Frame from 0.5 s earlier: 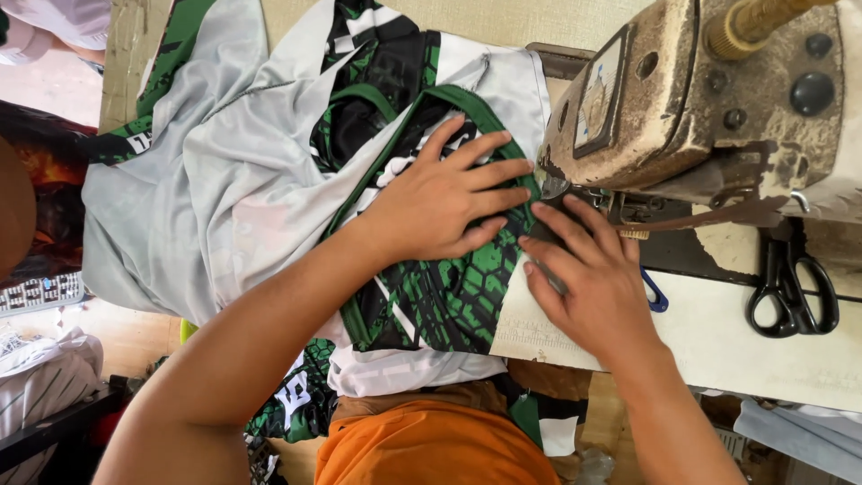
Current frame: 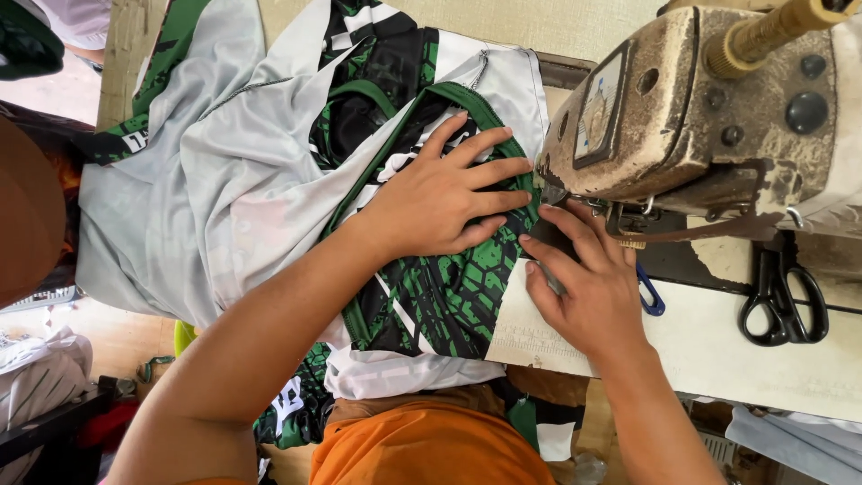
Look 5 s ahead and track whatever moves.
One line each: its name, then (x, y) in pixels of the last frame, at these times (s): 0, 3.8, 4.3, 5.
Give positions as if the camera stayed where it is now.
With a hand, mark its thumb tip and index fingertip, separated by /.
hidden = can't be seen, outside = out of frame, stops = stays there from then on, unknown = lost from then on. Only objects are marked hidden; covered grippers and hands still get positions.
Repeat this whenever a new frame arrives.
green, black and white sports jersey: (323, 189) (271, 127) (266, 198) (224, 243)
blue thread snips: (649, 292) (649, 292) (649, 292) (691, 277)
left hand: (506, 220)/(524, 201) (466, 80)/(485, 25) (456, 223)/(472, 141) (409, 314)/(396, 237)

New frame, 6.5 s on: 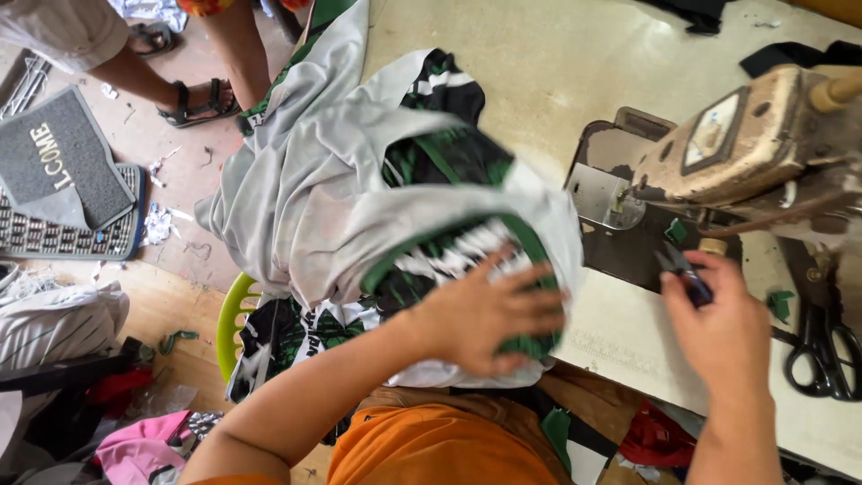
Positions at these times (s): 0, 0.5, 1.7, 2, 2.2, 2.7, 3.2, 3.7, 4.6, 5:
green, black and white sports jersey: (391, 222) (413, 219) (437, 203) (437, 200) (444, 205) (439, 185) (429, 192) (426, 195) (432, 208) (439, 200)
blue thread snips: (686, 276) (716, 299) (609, 327) (669, 312) (674, 302) (627, 352) (617, 353) (640, 347) (701, 313) (701, 313)
left hand: (530, 360)/(566, 317) (446, 196)/(423, 138) (561, 393)/(594, 364) (557, 410)/(585, 385) (568, 330)/(584, 326) (559, 361)/(547, 339) (551, 388)/(579, 368) (553, 394)/(584, 376) (516, 284)/(525, 272) (574, 291)/(598, 272)
right hand: (666, 280)/(684, 261) (698, 302)/(715, 280) (595, 339)/(611, 312) (639, 314)/(655, 295) (651, 306)/(671, 290) (613, 351)/(620, 328) (603, 355)/(606, 334) (621, 349)/(626, 327) (596, 388)/(575, 375) (626, 407)/(621, 366)

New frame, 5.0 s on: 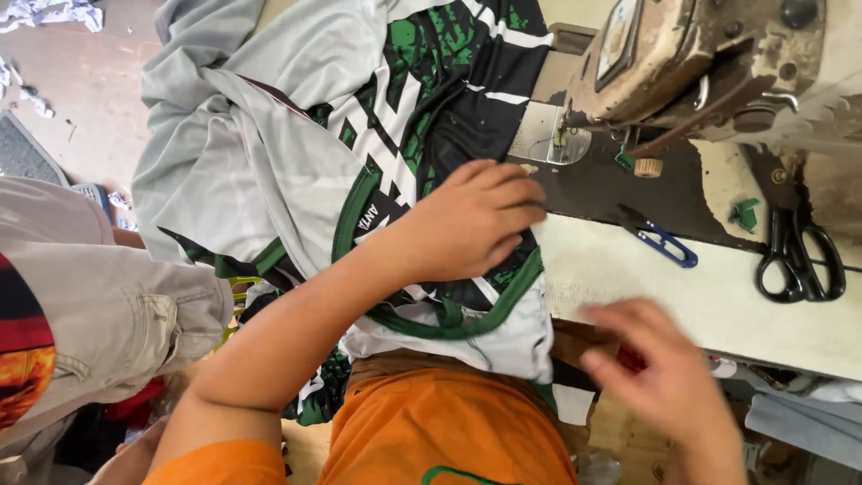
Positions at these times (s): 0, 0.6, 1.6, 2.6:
green, black and white sports jersey: (357, 168) (360, 164) (374, 145) (328, 168)
blue thread snips: (660, 238) (666, 224) (556, 300) (571, 280)
left hand: (519, 241)/(542, 216) (498, 261)/(510, 266) (570, 185)/(558, 204) (443, 259)/(444, 258)
right hand: (589, 351)/(583, 309) (671, 224)/(664, 216) (524, 281)/(561, 287) (553, 275)/(579, 290)

